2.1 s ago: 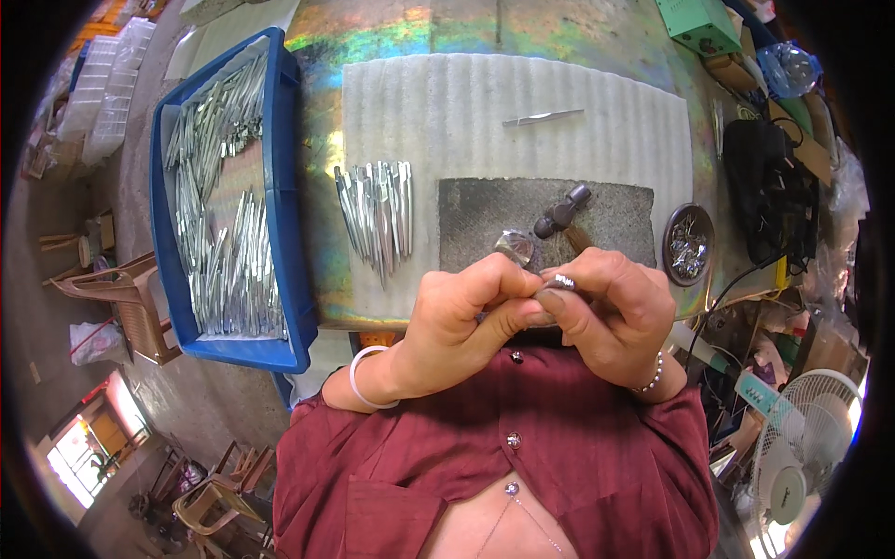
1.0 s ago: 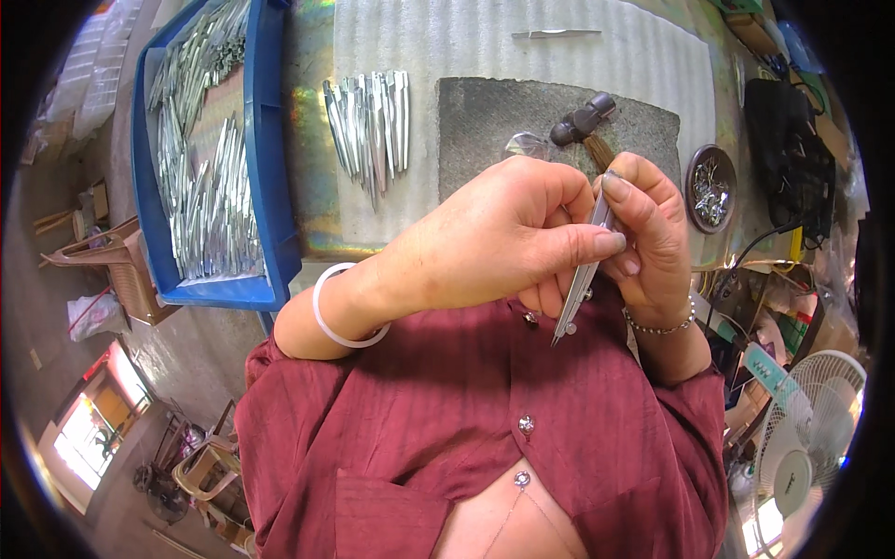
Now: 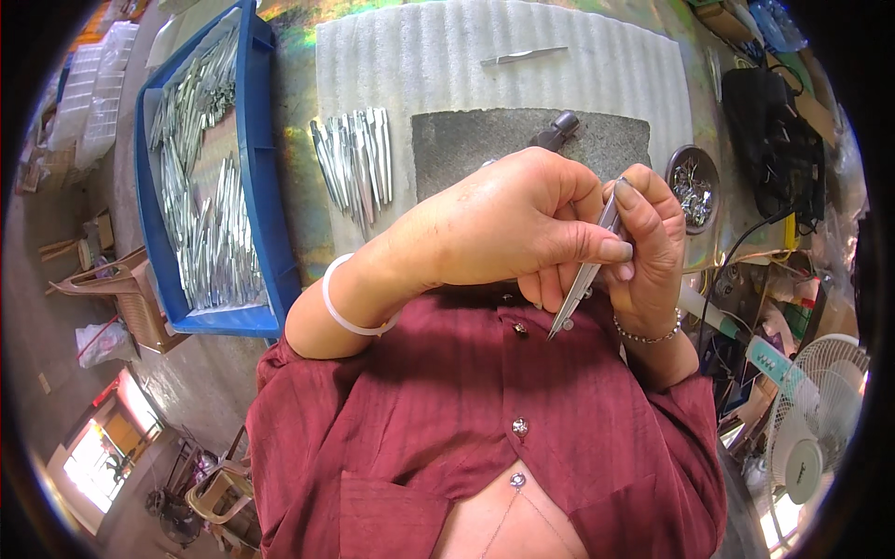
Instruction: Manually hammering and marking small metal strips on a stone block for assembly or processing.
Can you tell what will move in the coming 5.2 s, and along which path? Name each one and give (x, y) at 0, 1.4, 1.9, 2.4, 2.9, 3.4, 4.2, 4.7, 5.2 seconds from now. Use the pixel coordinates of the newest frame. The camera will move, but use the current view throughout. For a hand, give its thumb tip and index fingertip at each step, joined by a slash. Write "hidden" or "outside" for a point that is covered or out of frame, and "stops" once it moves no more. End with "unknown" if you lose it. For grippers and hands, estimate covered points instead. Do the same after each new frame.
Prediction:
tapered silver metal strip: (582, 274) (494, 249) (487, 245) (495, 251) (512, 256) (507, 266) (463, 266) (324, 206) hidden
silver metal strip with small screw knob: (590, 273) (642, 72) stops
left hand: (622, 250)/(590, 252) (493, 267)/(489, 253) (486, 271)/(480, 262) (494, 265)/(494, 258) (514, 276)/(506, 262) (508, 277)/(510, 262) (461, 274)/(475, 257) (319, 197)/(329, 184) (363, 138)/(346, 123)
right hand: (629, 184)/(620, 198) (507, 212)/(507, 207) (490, 217)/(493, 213) (504, 203)/(496, 207) (519, 211)/(507, 216) (518, 215)/(506, 220) (462, 220)/(456, 223) (470, 253)/(451, 199) (600, 206)/(605, 166)

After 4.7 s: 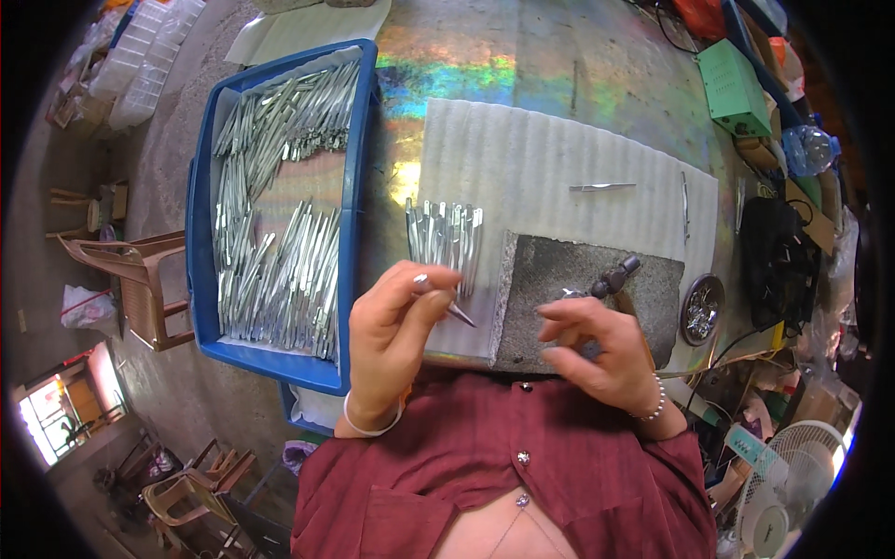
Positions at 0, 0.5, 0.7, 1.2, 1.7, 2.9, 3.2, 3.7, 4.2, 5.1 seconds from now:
ball-peen hammer with wooden handle: (621, 295) (621, 295) (629, 302) (736, 314) (714, 291) (701, 310) (664, 300) (652, 307) (647, 302) (636, 306)
tapered silver metal strip: (603, 186) (603, 186) (603, 186) (603, 175) (530, 318) (549, 298) (553, 294) (556, 291) (553, 294) (527, 302)
left hand: (445, 294)/(452, 283) (464, 232)/(450, 212) (568, 195)/(558, 174) (576, 180)/(569, 173) (528, 316)/(533, 312) (574, 319)/(583, 313) (582, 315)/(592, 311) (578, 313)/(589, 306) (576, 318)/(585, 309) (557, 311)/(563, 310)
right hand: (549, 359)/(544, 316) (641, 330)/(653, 302) (638, 339)/(647, 302) (714, 319)/(717, 314) (705, 303)/(709, 308) (661, 336)/(665, 310) (622, 336)/(623, 322) (607, 346)/(609, 332) (600, 341)/(612, 330) (602, 327)/(608, 313)

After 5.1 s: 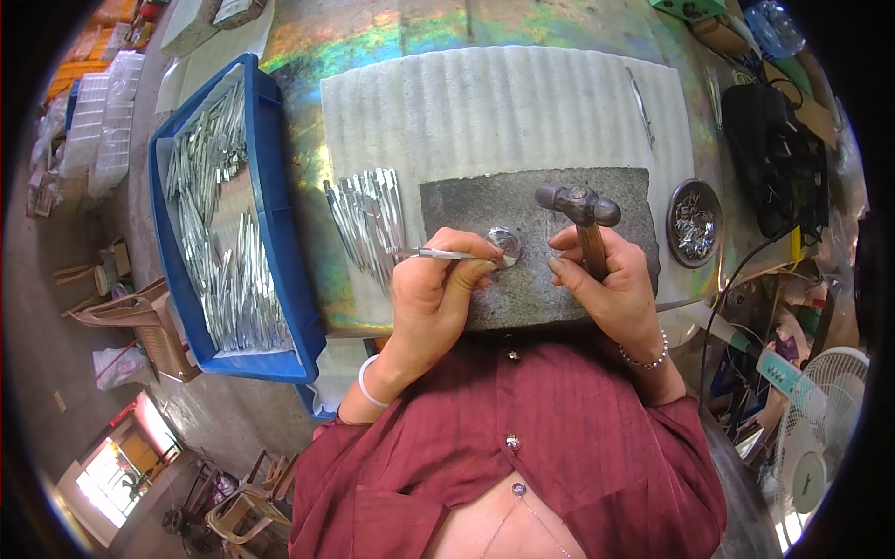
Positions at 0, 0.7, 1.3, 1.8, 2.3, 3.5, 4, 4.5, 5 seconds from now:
ball-peen hammer with wooden handle: (587, 232) (586, 230) (586, 229) (585, 228) (584, 227) (592, 304) (536, 334) (603, 336) outside
tapered silver metal strip: (447, 254) (448, 262) (449, 259) (449, 259) (447, 258) hidden hidden (528, 275) (530, 275)
left hand: (485, 257)/(492, 254) (489, 259)/(492, 256) (489, 258)/(491, 254) (489, 255)/(490, 253) (487, 258)/(489, 255) (504, 281)/(514, 255) (512, 278)/(513, 270) (497, 270)/(514, 261) (504, 270)/(513, 263)
right hand: (554, 265)/(560, 246) (556, 264)/(561, 245) (557, 264)/(562, 245) (556, 263)/(560, 244) (556, 262)/(561, 243) (539, 335)/(538, 308) (535, 347)/(529, 326) (622, 376)/(618, 327) (667, 456)/(654, 436)

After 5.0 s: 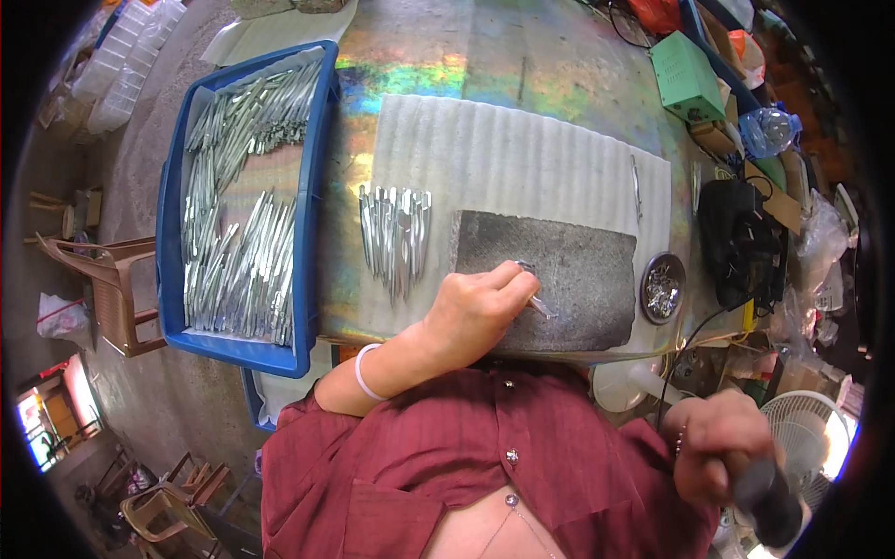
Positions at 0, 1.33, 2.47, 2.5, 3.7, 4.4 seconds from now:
ball-peen hammer with wooden handle: (759, 489) (582, 253) stops
tapered silver metal strip: (536, 302) (494, 226) (547, 275) (546, 274) (549, 334) (553, 367)
silver metal strip with small screw knob: (636, 191) (636, 191) (568, 301) (565, 298) (555, 332) (560, 368)
left hand: (513, 295)/(524, 290) (522, 258)/(521, 238) (538, 294)/(543, 274) (540, 295)/(544, 277) (565, 302)/(553, 308) (567, 329)/(552, 345)
right hand: (655, 441)/(649, 414) (621, 254)/(626, 223) (568, 292)/(563, 281) (562, 292)/(558, 281) (570, 261)/(576, 285) (578, 298)/(576, 318)

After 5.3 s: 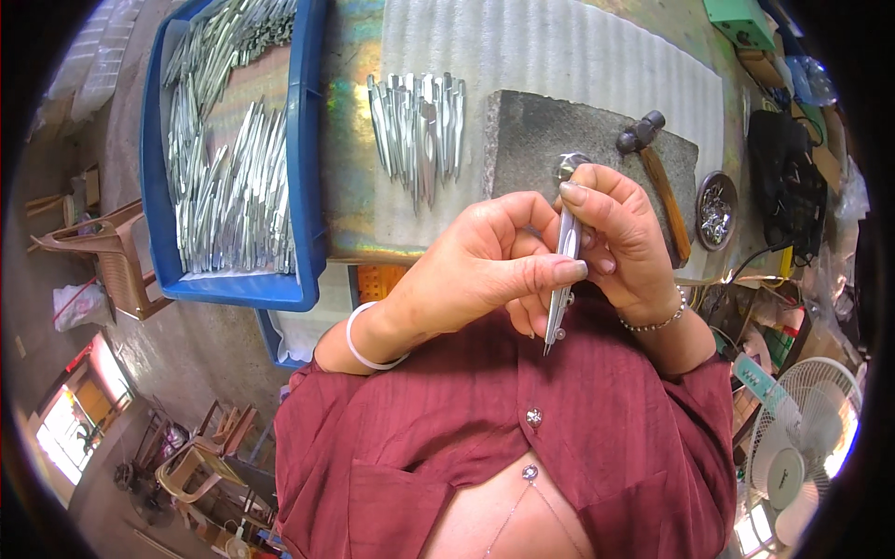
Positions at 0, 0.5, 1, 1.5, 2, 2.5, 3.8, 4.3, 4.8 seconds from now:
ball-peen hammer with wooden handle: (656, 173) (656, 173) (656, 173) (656, 173) (656, 173) (656, 173) (677, 171) (712, 202) (760, 229)
tapered silver metal strip: (559, 277) (557, 266) (565, 252) (589, 246) (613, 244) (548, 181) (523, 173) (573, 221) (597, 216)
silver metal strip with small screw knob: (569, 277) (566, 267) (574, 256) (596, 250) (618, 247) (720, 165) (689, 99) stops
left hand: (574, 267)/(563, 248) (567, 251)/(555, 244) (570, 230)/(557, 228) (589, 214)/(582, 224) (621, 217)/(605, 226) (573, 218)/(553, 186) (560, 189)/(565, 180) (560, 206)/(585, 185) (569, 210)/(578, 196)
right hand: (575, 186)/(586, 214) (566, 177)/(576, 205) (568, 164)/(582, 194) (591, 156)/(605, 191) (622, 154)/(626, 185) (737, 101)/(726, 114) (660, 218)/(667, 181) (638, 254)/(648, 213) (679, 302)/(708, 238)

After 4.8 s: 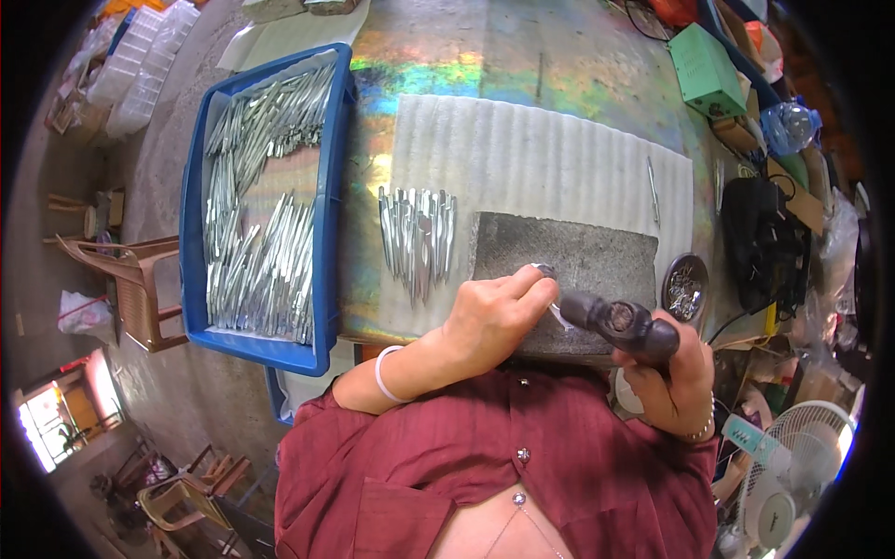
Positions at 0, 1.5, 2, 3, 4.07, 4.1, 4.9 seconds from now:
ball-peen hammer with wooden handle: (624, 327) (625, 261) stops
tapered silver metal strip: (557, 310) (478, 223) (527, 256) (603, 290) (604, 309) (603, 307) (587, 367)
silver metal strip with small screw knob: (653, 191) (653, 191) (653, 191) (622, 306) (622, 291) (622, 290) (593, 366)
left hand: (535, 306)/(541, 295) (513, 251)/(525, 250) (532, 246)/(540, 249) (593, 305)/(599, 289) (599, 323)/(591, 316) (599, 321)/(591, 315) (615, 348)/(597, 344)
right hand: (611, 378)/(627, 327) (634, 297)/(639, 257) (651, 268)/(662, 238) (628, 303)/(622, 289) (616, 293)/(618, 302) (618, 285)/(620, 301) (625, 299)/(625, 320)

